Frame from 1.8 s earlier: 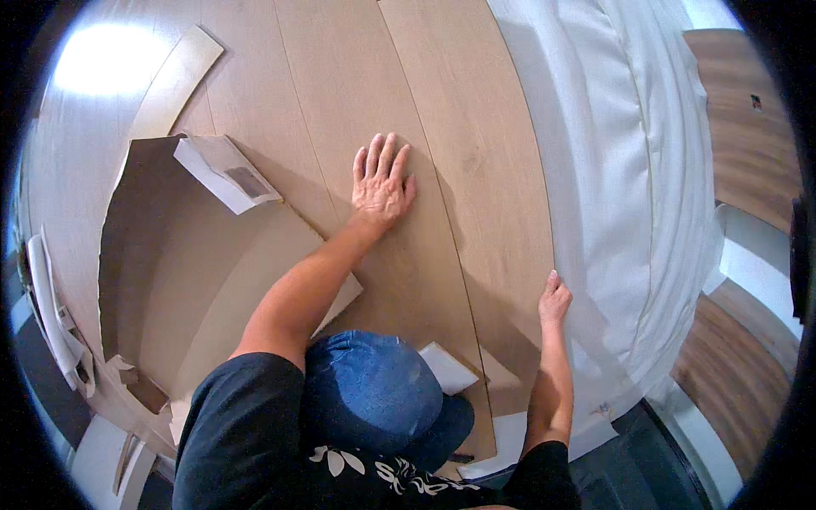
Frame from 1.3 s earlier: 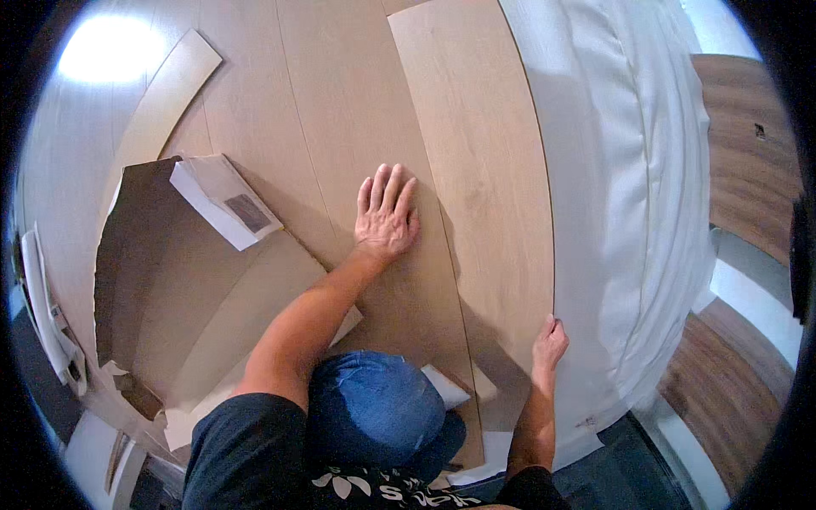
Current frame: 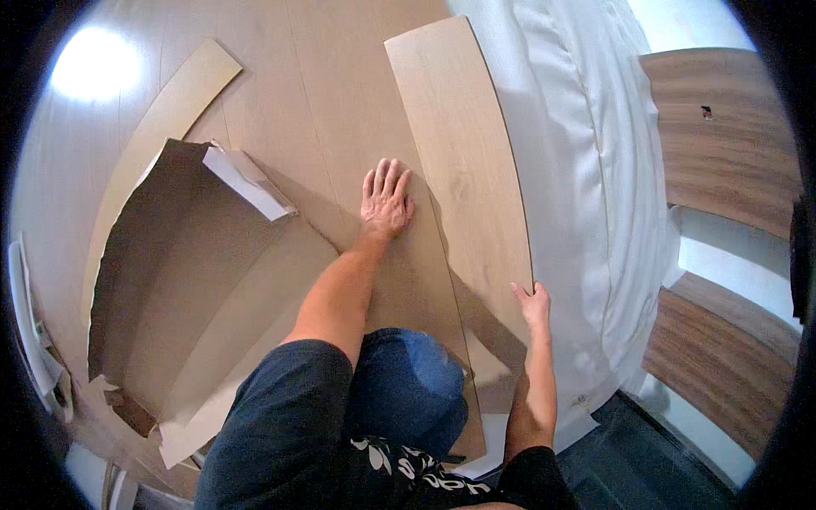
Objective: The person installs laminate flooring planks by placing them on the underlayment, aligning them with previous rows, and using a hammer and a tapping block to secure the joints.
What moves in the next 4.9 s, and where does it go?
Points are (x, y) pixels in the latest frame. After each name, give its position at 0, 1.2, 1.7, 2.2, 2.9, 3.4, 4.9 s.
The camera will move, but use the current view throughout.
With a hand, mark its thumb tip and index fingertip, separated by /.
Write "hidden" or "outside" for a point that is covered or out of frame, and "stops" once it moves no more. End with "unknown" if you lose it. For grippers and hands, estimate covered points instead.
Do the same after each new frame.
light oak laminate plank: (478, 217) (481, 238) (513, 313) (546, 333) (545, 336) (542, 340) (501, 327)
left hand: (406, 198)/(402, 169) (258, 258)/(250, 254) (356, 141)/(387, 137) (360, 163)/(437, 171) (375, 139)/(439, 153) (374, 151)/(444, 171) (247, 379)/(248, 378)
right hand: (511, 285)/(525, 287) (501, 300)/(517, 302) (566, 437)/(571, 434) (553, 463)/(553, 458) (553, 459)/(558, 454) (556, 453)/(557, 451) (536, 409)/(537, 394)

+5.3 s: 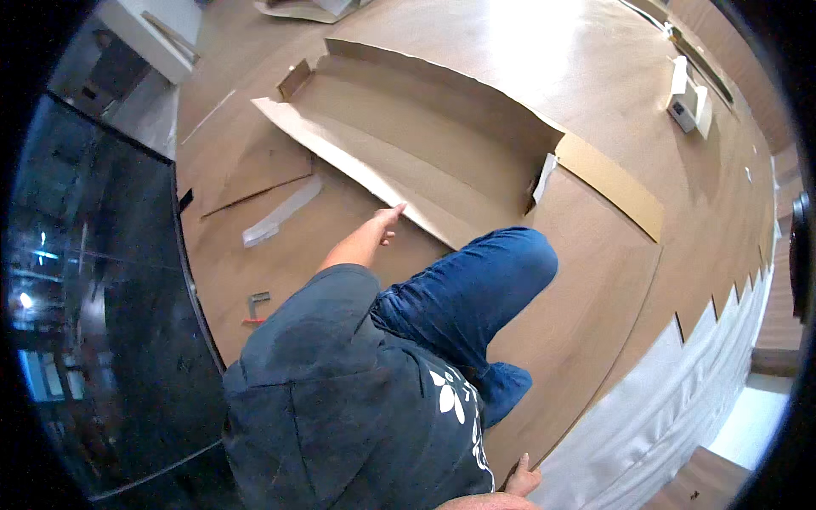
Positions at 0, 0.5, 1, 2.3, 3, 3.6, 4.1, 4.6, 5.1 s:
light oak laminate plank: (571, 351) (588, 271) (535, 126) (520, 142) (520, 142) hidden hidden hidden hidden
long open cardboard box: (408, 138) (370, 132) (327, 174) (330, 147) hidden hidden hidden outside outside
left hand: (406, 206)/(395, 217) (321, 182)/(321, 179) (279, 210)/(279, 209) (267, 149)/(274, 152) (215, 67)/(229, 79) outside outside outside unknown
right hand: (525, 456)/(530, 455) (574, 378)/(579, 380) (570, 158)/(575, 154) (510, 358)/(514, 363) (507, 134)/(486, 179) outside/(414, 24) outside outside outside

